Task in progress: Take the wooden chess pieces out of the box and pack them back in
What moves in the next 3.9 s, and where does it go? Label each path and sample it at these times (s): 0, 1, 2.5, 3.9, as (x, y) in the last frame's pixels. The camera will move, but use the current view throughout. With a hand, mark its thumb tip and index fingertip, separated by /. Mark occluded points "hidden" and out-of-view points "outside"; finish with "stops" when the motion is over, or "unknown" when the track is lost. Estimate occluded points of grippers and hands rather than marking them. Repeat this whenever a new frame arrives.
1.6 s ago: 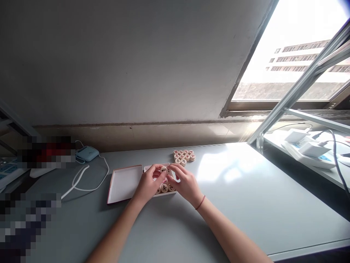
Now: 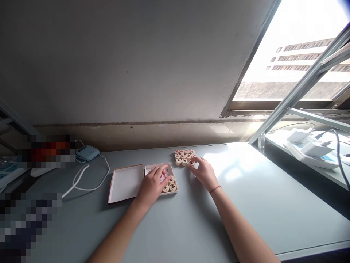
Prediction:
left hand: (167, 176)/(168, 168) (168, 178)/(168, 177) (166, 176)/(169, 179) (146, 172)/(148, 165)
right hand: (192, 166)/(190, 164) (181, 166)/(182, 168) (199, 165)/(198, 165) (199, 163)/(198, 165)

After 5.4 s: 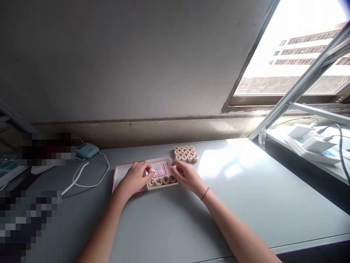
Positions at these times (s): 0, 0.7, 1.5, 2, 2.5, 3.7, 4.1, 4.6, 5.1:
wooden chess piece, black character: (151, 171) (181, 168) (178, 166) hidden hidden hidden hidden hidden hidden
wooden chess piece, black character: (152, 182) (152, 182) (152, 183) (157, 173) (179, 163) stops
wooden chess piece, black character: (159, 181) (159, 181) (159, 181) (159, 181) (159, 181) (160, 175) (184, 164) (186, 165) hidden
wooden chess piece, black character: hidden hidden hidden hidden hidden hidden hidden (159, 182) (165, 171)
left hand: (154, 173)/(152, 176) (153, 175)/(153, 176) (155, 186)/(152, 184) (157, 170)/(155, 171) (168, 183)/(165, 171) (162, 177)/(159, 178) (164, 182)/(161, 175) (159, 186)/(158, 183) (164, 171)/(163, 171)
right hand: (170, 168)/(171, 170) (184, 169)/(184, 171) (178, 168)/(176, 167) (167, 178)/(165, 166) (184, 165)/(183, 166) (168, 177)/(165, 171) (185, 166)/(183, 166) (192, 168)/(188, 170) (176, 176)/(171, 168)

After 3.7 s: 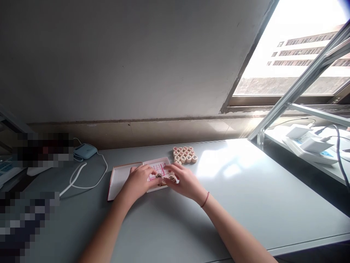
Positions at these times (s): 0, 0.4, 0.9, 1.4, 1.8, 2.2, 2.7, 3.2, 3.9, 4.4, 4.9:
wooden chess piece, black character: (159, 176) (183, 165) (184, 166) hidden hidden hidden hidden hidden hidden hidden hidden
wooden chess piece, black character: hidden hidden (158, 183) (164, 172) (172, 171) (185, 164) stops
wooden chess piece, black character: (165, 180) (165, 180) (165, 180) (165, 180) (165, 180) (165, 180) (164, 180) (166, 173) (192, 166) stops
wooden chess piece, black character: hidden hidden hidden hidden hidden hidden hidden hidden (165, 181) (165, 180) (168, 170)
left hand: (161, 178)/(158, 179) (163, 183)/(160, 176) (158, 187)/(157, 184) (163, 172)/(161, 172) (168, 174)/(164, 174) (167, 186)/(166, 179) (168, 185)/(165, 181) (169, 174)/(168, 177) (167, 184)/(164, 182) (166, 185)/(163, 184) (167, 171)/(166, 172)
right hand: (166, 178)/(164, 172) (184, 167)/(182, 166) (191, 169)/(187, 170) (175, 176)/(170, 169) (177, 172)/(174, 171) (186, 166)/(186, 168) (186, 166)/(184, 162) (170, 178)/(167, 178) (197, 170)/(193, 167) (193, 167)/(193, 169) (171, 177)/(168, 172)

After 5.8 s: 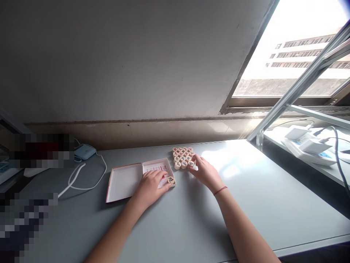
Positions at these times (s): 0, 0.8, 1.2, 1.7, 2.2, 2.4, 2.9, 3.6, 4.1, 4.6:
wooden chess piece, black character: (171, 180) (171, 182) (170, 176) (197, 168) (197, 167) (196, 165) (196, 165) hidden hidden hidden
wooden chess piece, black character: hidden hidden hidden (170, 182) (170, 182) (170, 182) (172, 180) (185, 163) (198, 162) (196, 163)
left hand: (169, 184)/(168, 178) (172, 185)/(175, 182) (168, 181)/(172, 174) (164, 177)/(165, 181) (161, 188)/(163, 179) (163, 186)/(163, 179) (172, 185)/(172, 179) (170, 177)/(171, 171) (164, 178)/(165, 177) (163, 184)/(162, 188)
right hand: (192, 167)/(192, 163) (177, 175)/(179, 178) (170, 181)/(171, 179) (200, 168)/(199, 167) (199, 167)/(198, 168) (196, 164)/(195, 165) (179, 179)/(172, 178) (186, 162)/(184, 164) (198, 161)/(201, 165) (198, 167)/(201, 162)

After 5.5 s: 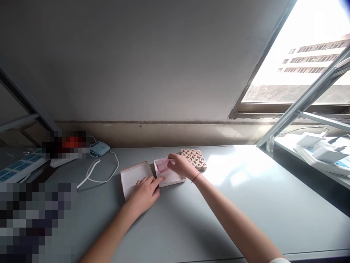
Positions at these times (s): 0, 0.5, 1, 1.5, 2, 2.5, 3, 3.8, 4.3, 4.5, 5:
white cardboard box base: (170, 172) (170, 172) (170, 172) (170, 172) (170, 172) (170, 172) (170, 172) (170, 168) (171, 177) (170, 180) (172, 182)
red-edged box lid: (137, 180) (137, 180) (137, 180) (137, 180) (137, 180) (137, 180) (137, 180) (137, 180) (137, 180) (137, 180) (138, 171)
folded red-lined chessboard sheet: (165, 165) (198, 181) (199, 181) (200, 180) (200, 180) (200, 180) (200, 180) (199, 179) (193, 171) (175, 178) (169, 182)
left hand: (157, 188)/(164, 181) (161, 184)/(159, 189) (161, 182)/(159, 177) (171, 197)/(168, 202) (170, 198)/(167, 203) (169, 198)/(165, 204) (171, 200)/(167, 206) (163, 182)/(168, 179) (162, 194)/(167, 198) (161, 189)/(164, 193) (156, 176)/(157, 170)
right hand: (172, 163)/(169, 163) (203, 179)/(201, 173) (197, 179)/(196, 178) (177, 187)/(179, 194) (179, 190)/(182, 196) (178, 190)/(181, 196) (177, 188)/(180, 196) (202, 186)/(199, 182) (200, 180)/(202, 184) (186, 186)/(183, 189) (169, 191)/(169, 192)

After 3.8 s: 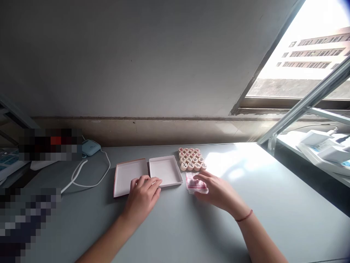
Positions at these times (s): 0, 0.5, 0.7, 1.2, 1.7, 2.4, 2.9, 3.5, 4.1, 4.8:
white cardboard box base: (165, 172) (165, 186) (164, 191) (165, 200) stops
folded red-lined chessboard sheet: (196, 183) (191, 176) (170, 187) (162, 191) (166, 198) stops
wooden chess piece, red character: (181, 150) (181, 150) (181, 150) (181, 150) (179, 153) (154, 178) (157, 182) (156, 181) hidden hidden
wooden chess piece, red character: hidden hidden hidden hidden hidden hidden hidden (185, 152) (184, 150) (166, 171)
left hand: (157, 187)/(163, 184) (156, 201)/(161, 206) (154, 197)/(158, 200) (149, 180)/(151, 173) (150, 171)/(151, 176) (147, 174)/(155, 172) (157, 184)/(159, 177) (155, 186)/(160, 174) (158, 184)/(162, 178) (166, 177)/(169, 166)
right hand: (200, 190)/(196, 185) (198, 185)/(200, 190) (182, 193)/(179, 197) (164, 197)/(163, 198) (180, 151)/(179, 150) (162, 184)/(155, 177) (168, 180)/(161, 177) (165, 178)/(160, 177) (182, 152)/(183, 151) (165, 174)/(164, 167)

